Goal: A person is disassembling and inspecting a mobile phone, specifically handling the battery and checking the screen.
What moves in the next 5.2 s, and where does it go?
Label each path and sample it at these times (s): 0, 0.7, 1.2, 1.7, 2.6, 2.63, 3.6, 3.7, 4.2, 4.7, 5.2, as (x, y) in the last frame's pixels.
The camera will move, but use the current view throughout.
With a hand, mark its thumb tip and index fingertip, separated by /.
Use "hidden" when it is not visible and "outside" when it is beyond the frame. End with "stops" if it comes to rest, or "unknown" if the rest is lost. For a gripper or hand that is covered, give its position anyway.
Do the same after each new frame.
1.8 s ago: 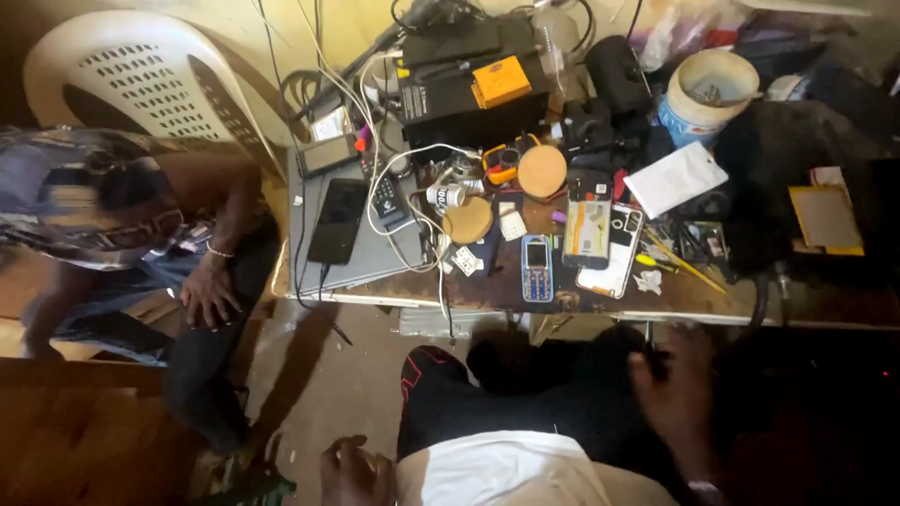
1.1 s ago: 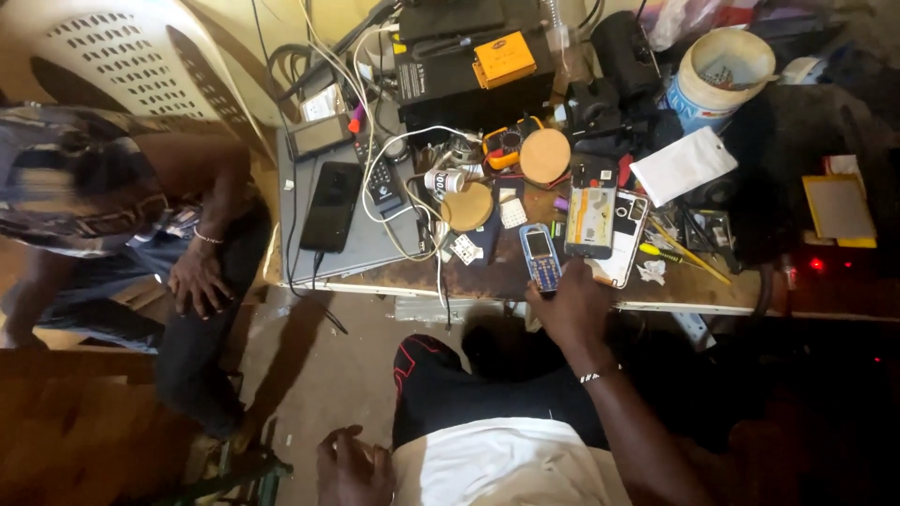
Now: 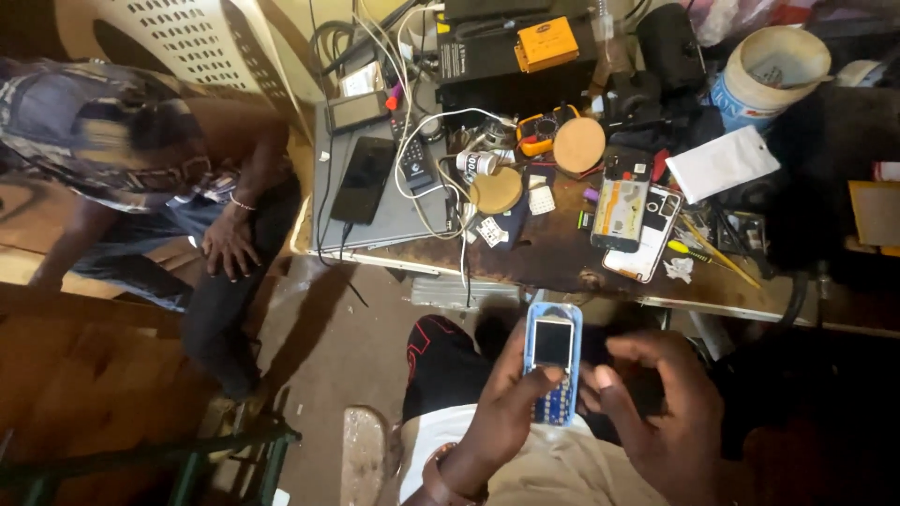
blue keypad phone: (551, 364) (586, 400) (587, 398) (574, 393) (534, 350) (530, 347) (554, 258) (556, 250) stops
left hand: (562, 371)/(567, 318) (591, 401)/(613, 360) (594, 400)/(607, 351) (582, 391)/(600, 353) (543, 351)/(544, 318) (540, 348)/(539, 315) (501, 345)/(491, 311) (498, 346)/(488, 311) (497, 345)/(491, 313) (487, 347)/(482, 316) (470, 344)/(470, 316)
right hand: (609, 372)/(617, 351) (581, 379)/(608, 276) (569, 384)/(605, 272) (634, 338)/(646, 272) (603, 357)/(593, 356) (593, 369)/(583, 372) (565, 286)/(556, 302) (563, 276)/(554, 292) (574, 285)/(571, 300) (619, 274)/(610, 286) (623, 237)/(651, 220)

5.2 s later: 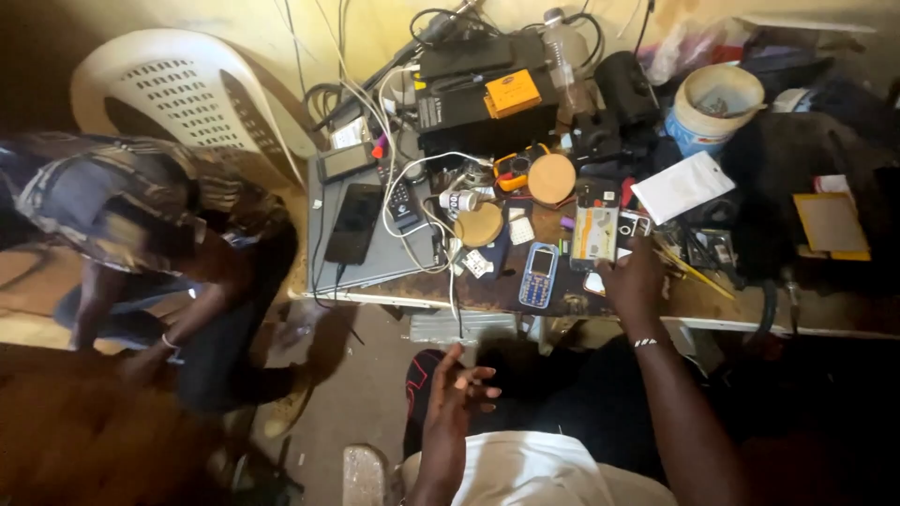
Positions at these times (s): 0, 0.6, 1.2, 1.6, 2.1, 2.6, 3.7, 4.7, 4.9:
left hand: (460, 373)/(460, 347) (444, 364)/(439, 338) (375, 226)/(338, 221) (377, 225)/(339, 228) (375, 228)/(341, 231) (376, 228)/(336, 228) (374, 231)/(340, 228) (394, 233)/(379, 212) (371, 245)/(364, 241)
right hand: (602, 262)/(626, 245) (607, 259)/(618, 255) (602, 266)/(616, 252) (608, 267)/(618, 256) stops

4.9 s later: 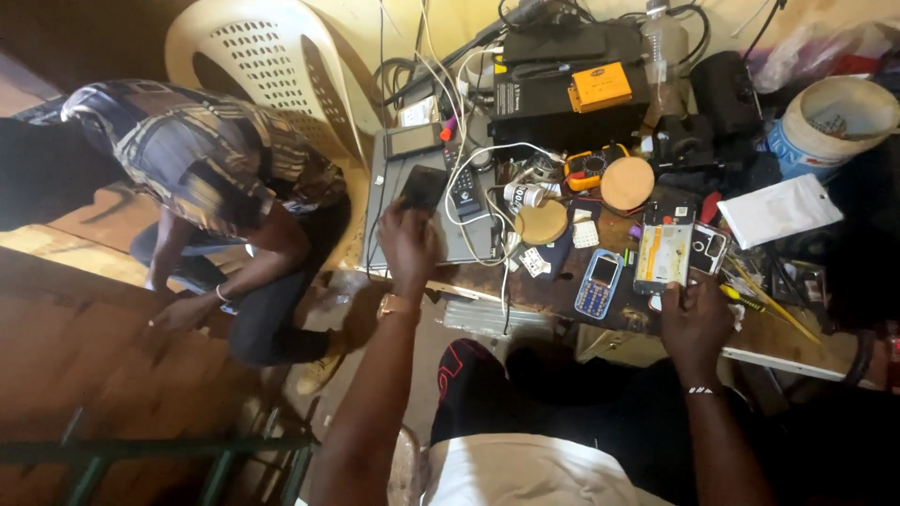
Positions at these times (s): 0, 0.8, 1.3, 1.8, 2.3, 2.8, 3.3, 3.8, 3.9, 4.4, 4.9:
black smartphone: (415, 202) (415, 202) (418, 204) (418, 205) (412, 209) (411, 222) (410, 224) (409, 225) (406, 222) (406, 237) (499, 306)
left hand: (432, 226)/(425, 221) (439, 217)/(401, 209) (439, 212)/(406, 208) (442, 219)/(402, 205) (437, 229)/(391, 209) (435, 222)/(399, 220) (436, 228)/(397, 224) (437, 229)/(396, 222) (439, 228)/(395, 221) (446, 251)/(408, 222) (518, 292)/(479, 282)
right hand: (678, 284)/(688, 273) (675, 284)/(691, 270) (677, 283)/(692, 272) (677, 283)/(691, 272) (674, 284)/(689, 272) (678, 285)/(688, 274) (676, 282)/(688, 271) (672, 284)/(686, 269) (674, 283)/(688, 267) (644, 282)/(660, 265) (559, 305)/(508, 279)

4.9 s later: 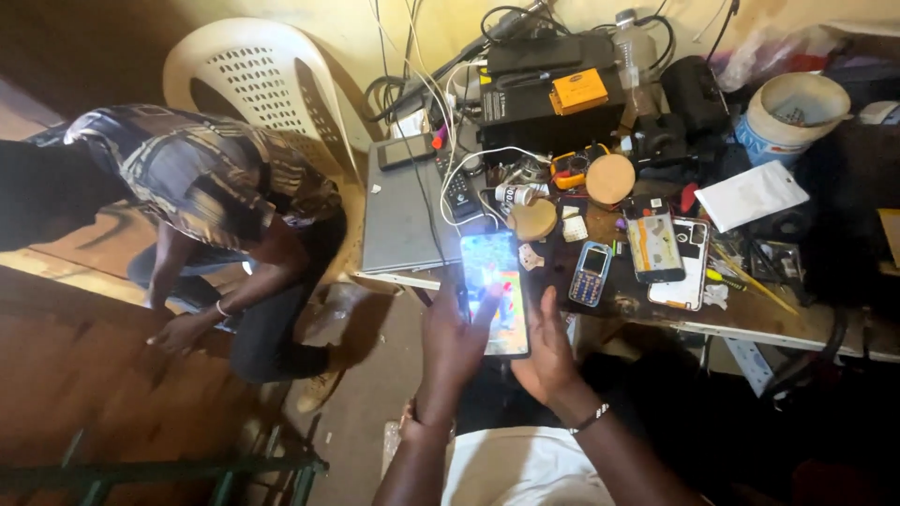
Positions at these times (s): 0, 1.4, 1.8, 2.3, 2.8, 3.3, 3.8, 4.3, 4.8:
black smartphone: (495, 294) (514, 300) (515, 300) (474, 289) (397, 281) (416, 238) (417, 221) stops
flat yellow-edged battery: (892, 236) (892, 236) (892, 236) (892, 236) (892, 236) (892, 236) (892, 236) (892, 236) outside
left hand: (512, 278)/(475, 274) (472, 310)/(491, 280) (474, 308)/(497, 285) (508, 322)/(472, 297) (420, 305)/(395, 296) (432, 268)/(406, 256) (433, 237)/(394, 231) (423, 246)/(381, 231) (435, 304)/(413, 284)
right hand: (551, 293)/(502, 272) (575, 300)/(519, 277) (576, 301)/(522, 278) (584, 314)/(502, 305) (610, 314)/(527, 317) (608, 325)/(532, 329) (814, 314)/(791, 311) (880, 271)/outside outside

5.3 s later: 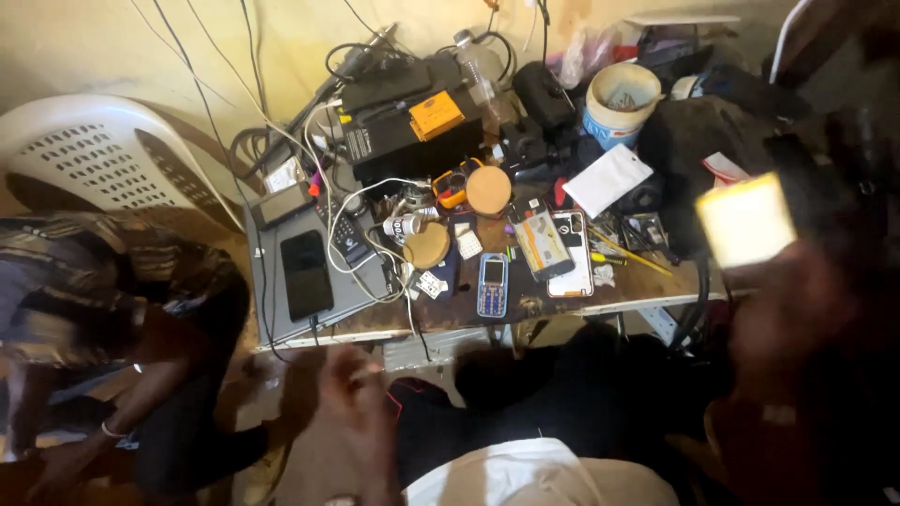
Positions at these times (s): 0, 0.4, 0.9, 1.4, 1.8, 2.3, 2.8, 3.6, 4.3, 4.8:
flat yellow-edged battery: (747, 222) (584, 372) (590, 421) (585, 427) (570, 443) (571, 449) (566, 443) (568, 429) (557, 439) (561, 443)
left hand: (383, 354)/(359, 333) (554, 391)/(551, 373) (548, 423)/(559, 398) (553, 457)/(549, 413) (552, 464)/(540, 436) (550, 478)/(543, 449) (550, 482)/(542, 449) (548, 462)/(535, 451) (520, 452)/(515, 440) (520, 488)/(536, 475)
right hand: (778, 276)/(783, 255) (636, 373)/(623, 357) (606, 450)/(595, 401) (611, 443)/(588, 405) (572, 466)/(568, 426) (559, 480)/(565, 425) (577, 483)/(568, 420) (573, 444)/(569, 413) (573, 468)/(554, 422) (572, 483)/(562, 428)

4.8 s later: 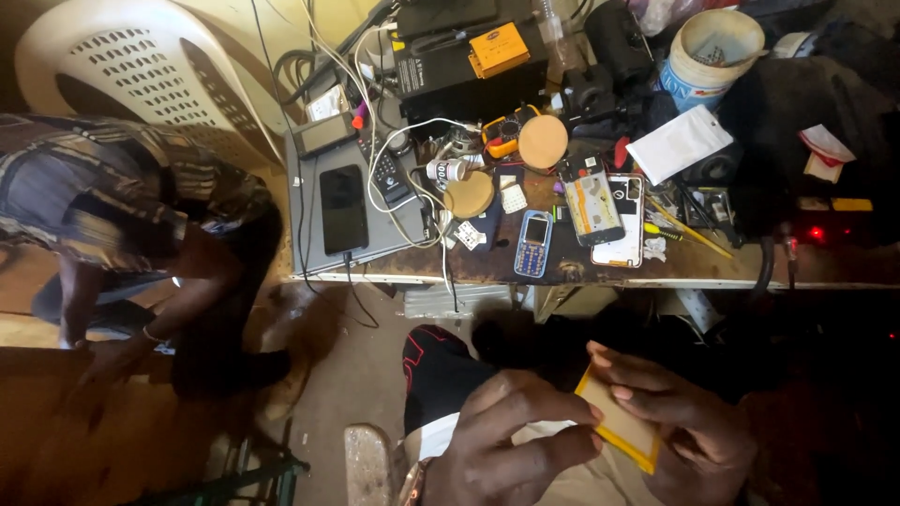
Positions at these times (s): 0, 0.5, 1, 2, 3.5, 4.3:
flat yellow-edged battery: (620, 413) (625, 418) (624, 428) (627, 435) (649, 400) (863, 201)
left hand: (583, 450)/(599, 440) (586, 454)/(606, 442) (588, 459)/(605, 448) (595, 460)/(604, 445) (585, 447)/(583, 448) (379, 378)/(376, 367)
right hand: (624, 455)/(618, 398) (635, 453)/(625, 401) (614, 472)/(620, 409) (624, 478)/(620, 413) (656, 421)/(657, 395) (864, 223)/(872, 197)

